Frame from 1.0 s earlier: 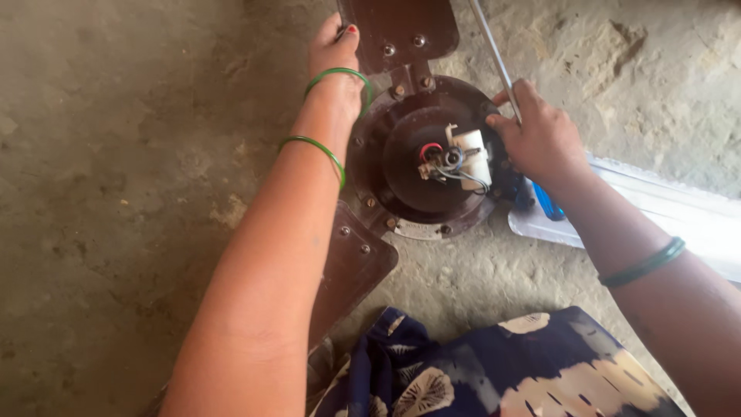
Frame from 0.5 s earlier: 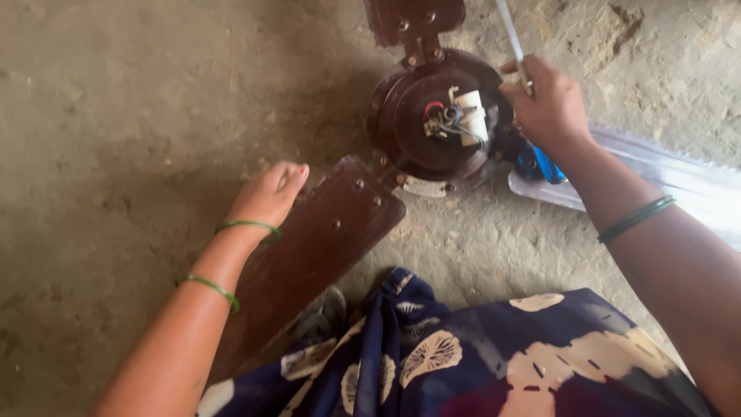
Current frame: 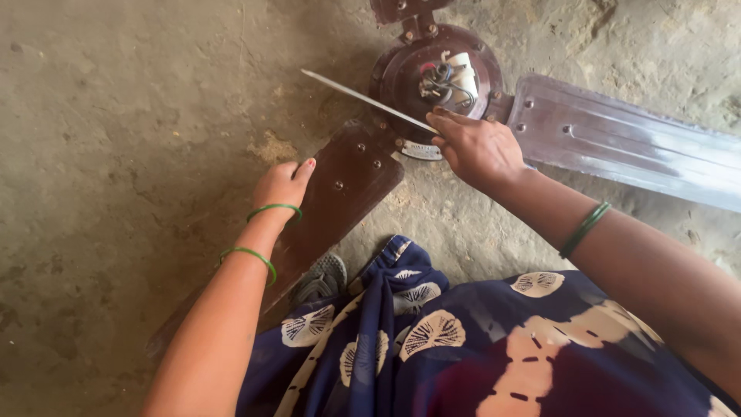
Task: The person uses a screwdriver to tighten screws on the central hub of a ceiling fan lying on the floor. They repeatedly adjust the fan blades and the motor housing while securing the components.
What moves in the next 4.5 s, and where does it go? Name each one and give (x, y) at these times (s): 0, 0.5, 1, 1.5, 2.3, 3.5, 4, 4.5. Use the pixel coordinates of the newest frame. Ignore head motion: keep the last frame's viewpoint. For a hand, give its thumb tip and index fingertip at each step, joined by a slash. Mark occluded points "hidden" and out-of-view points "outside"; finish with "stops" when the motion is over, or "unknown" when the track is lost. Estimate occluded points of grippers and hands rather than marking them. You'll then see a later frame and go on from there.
long blue-handled screwdriver: (417, 123) (421, 141) (423, 144) (425, 143) (423, 145) (484, 136) (566, 213) (645, 261)
left hand: (312, 162)/(298, 183) (313, 155)/(301, 175) (299, 157)/(281, 176) (287, 178)/(269, 196) (286, 178)/(271, 195) (410, 171)/(413, 118) (420, 172)/(425, 116) (417, 174)/(423, 120)
right hand: (436, 143)/(431, 118) (438, 153)/(428, 120) (439, 154)/(427, 119) (441, 155)/(427, 118) (443, 154)/(426, 119) (494, 169)/(502, 152) (580, 233)/(582, 225) (629, 275)/(646, 274)

